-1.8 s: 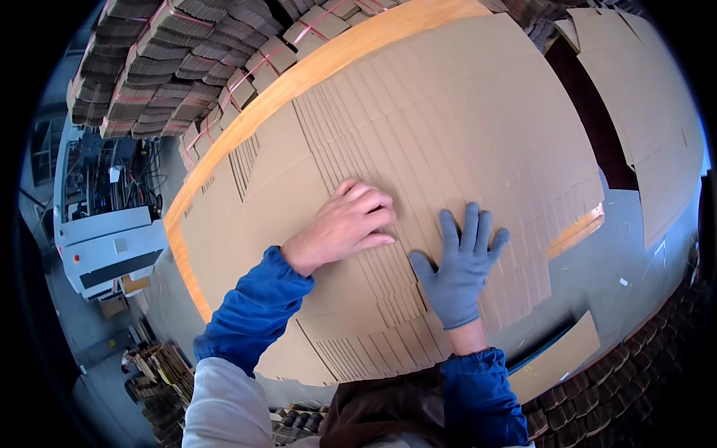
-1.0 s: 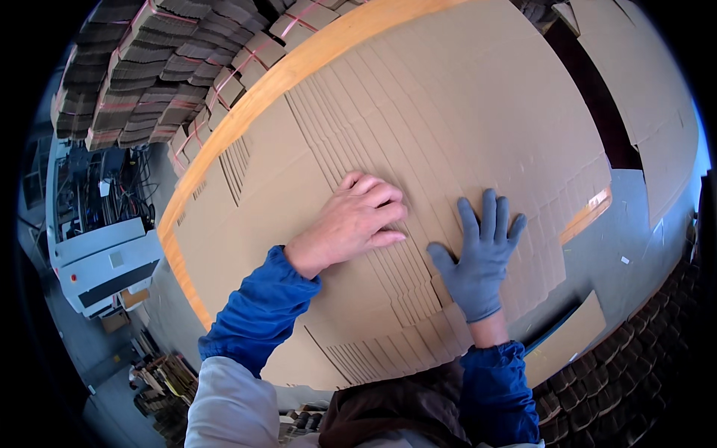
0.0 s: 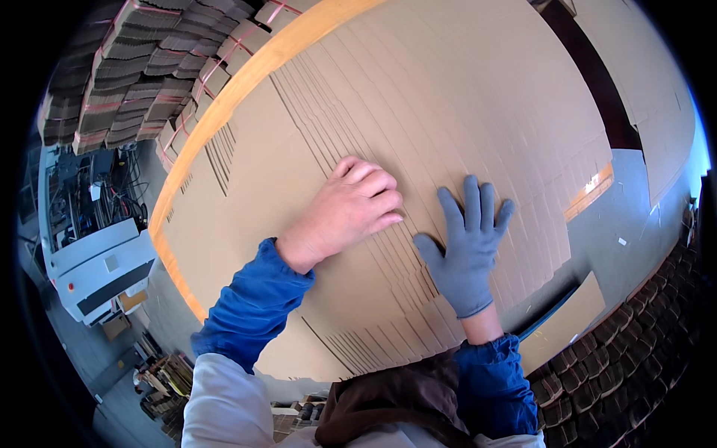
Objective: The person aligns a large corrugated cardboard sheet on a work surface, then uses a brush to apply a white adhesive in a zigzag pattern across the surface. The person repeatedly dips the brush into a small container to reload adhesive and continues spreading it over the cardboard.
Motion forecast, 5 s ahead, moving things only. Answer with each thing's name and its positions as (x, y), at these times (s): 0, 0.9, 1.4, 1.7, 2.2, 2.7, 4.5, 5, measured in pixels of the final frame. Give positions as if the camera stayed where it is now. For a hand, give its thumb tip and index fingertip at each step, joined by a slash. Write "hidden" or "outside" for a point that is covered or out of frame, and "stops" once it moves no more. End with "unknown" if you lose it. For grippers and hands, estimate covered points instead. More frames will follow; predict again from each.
fanned stack of brown cardboard sheets: (454, 159) (450, 159) (451, 163) (444, 165) (438, 165) (439, 170) (426, 177) (417, 184)
left hand: (394, 221)/(392, 206) (387, 224)/(381, 214) (385, 230)/(383, 214) (386, 247)/(384, 232) (378, 251)/(376, 237) (375, 250)/(374, 237) (363, 252)/(359, 240) (353, 255)/(346, 242)
right hand: (424, 235)/(446, 192) (422, 235)/(447, 190) (412, 246)/(431, 204) (412, 245)/(434, 202) unknown

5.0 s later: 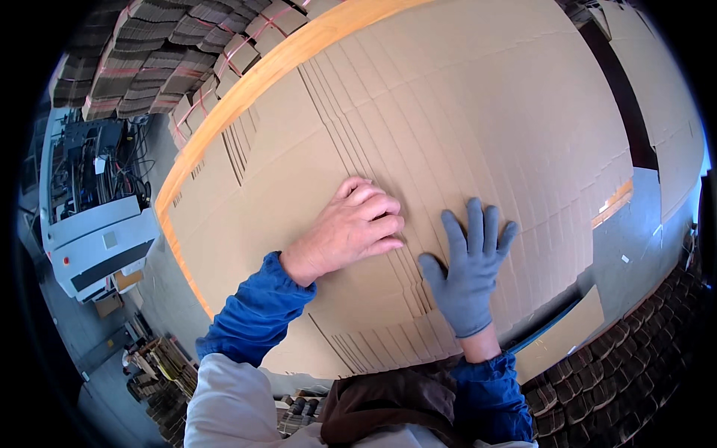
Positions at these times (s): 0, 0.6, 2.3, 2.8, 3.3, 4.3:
fanned stack of brown cardboard sheets: (470, 177) (467, 179) (461, 181) stops
left hand: (397, 244)/(393, 230) (394, 248)/(390, 233) (386, 252)/(381, 240) (383, 252)/(376, 242) (379, 251)/(374, 241) (364, 242)/(362, 232)

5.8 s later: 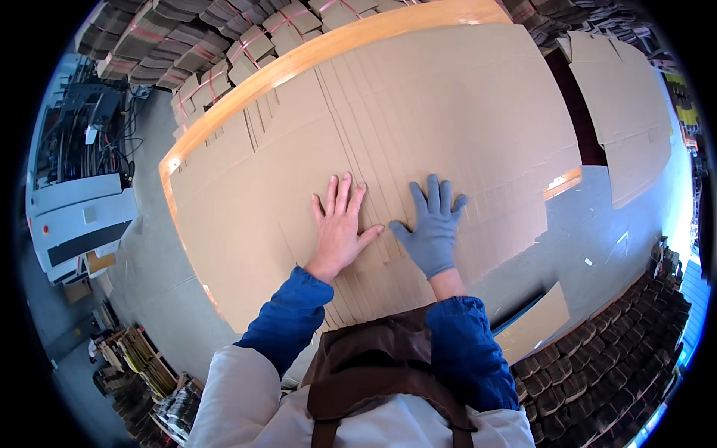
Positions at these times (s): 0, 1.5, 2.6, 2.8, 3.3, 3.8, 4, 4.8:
fanned stack of brown cardboard sheets: (443, 170) (440, 162) (448, 156) (448, 156) (448, 157) (440, 160) (435, 162) (433, 176)
left hand: (378, 231)/(362, 186) (336, 105)/(342, 99) (366, 89)/(369, 86) (368, 88)/(369, 85) (372, 88)/(373, 84) (366, 96)/(369, 91) (361, 102)/(364, 96) (357, 246)/(364, 225)
right hand: (396, 223)/(417, 185) (391, 248)/(394, 249) (421, 231)/(424, 231) (422, 231)/(425, 230) (425, 231)/(427, 227) (427, 229)/(434, 228) (431, 229)/(436, 226) (390, 249)/(401, 253)

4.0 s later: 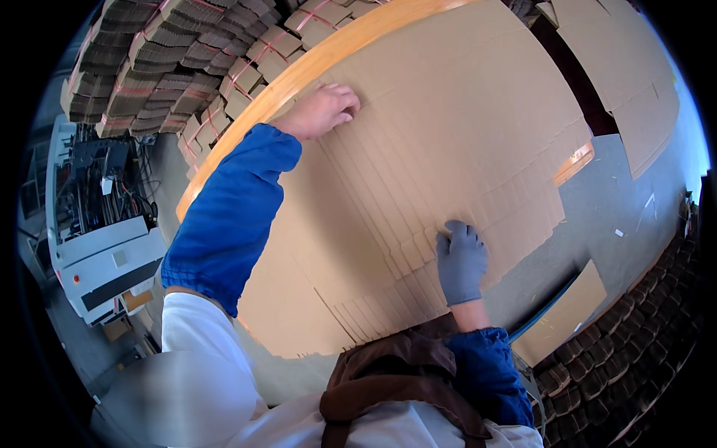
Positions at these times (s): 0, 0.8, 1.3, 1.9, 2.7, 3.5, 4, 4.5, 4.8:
left hand: (349, 120)/(351, 114) (371, 264)/(373, 243) (393, 288)/(395, 257) (391, 287)/(394, 258) (294, 119)/(283, 105) (296, 105)/(288, 99) (293, 106)/(284, 95) (357, 217)/(346, 174) (357, 219)/(343, 172)
right hand: (442, 237)/(447, 233) (405, 262)/(417, 264) (406, 260)/(419, 262) (407, 260)/(419, 261) (404, 262)/(417, 262) (403, 264)/(417, 263) (401, 265)/(416, 264) (395, 252)/(412, 251) (394, 250)/(414, 248)

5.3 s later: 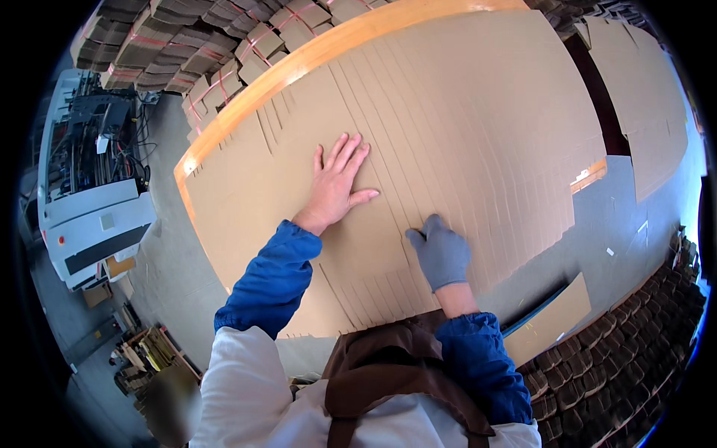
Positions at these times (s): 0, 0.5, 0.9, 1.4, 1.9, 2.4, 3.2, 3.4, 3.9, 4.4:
fanned stack of brown cardboard sheets: (455, 166) (455, 167) (453, 164) (469, 149) (490, 128) stops
left hand: (374, 197)/(365, 148) (373, 197)/(365, 149) (367, 195)/(353, 147) (368, 202)/(354, 147) (336, 208)/(322, 155) (342, 205)/(322, 157) (347, 203)/(327, 158) (346, 205)/(325, 159) (350, 202)/(330, 156) (354, 201)/(332, 156)
right hand: (411, 233)/(429, 233) (412, 234)/(430, 234) (407, 234)/(426, 234) (463, 217)/(467, 209) (593, 156)/(596, 150) (588, 153)/(588, 134) (577, 148)/(576, 134) (573, 149)/(573, 135) (566, 146)/(562, 130) (559, 139)/(552, 125)

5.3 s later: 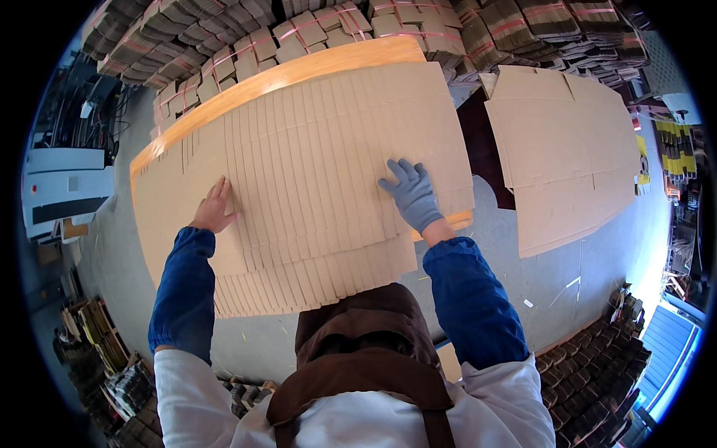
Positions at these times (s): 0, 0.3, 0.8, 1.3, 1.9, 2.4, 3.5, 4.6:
fanned stack of brown cardboard sheets: (338, 177) (338, 176) (337, 177) (336, 170) (339, 170) (335, 182) (330, 183) (323, 183)
left hand: (235, 217)/(225, 181) (235, 216)/(225, 180) (235, 215)/(226, 181) (232, 216)/(225, 179) (234, 215)/(224, 183) (238, 214)/(227, 181) (238, 206)/(233, 179) (242, 203)/(236, 178)
right hand: (397, 190)/(383, 179) (396, 192)/(383, 180) (375, 194)/(380, 182) (369, 195)/(375, 177) (366, 192)/(373, 173) (375, 192)/(364, 176) (349, 194)/(346, 178) (323, 193)/(326, 178)

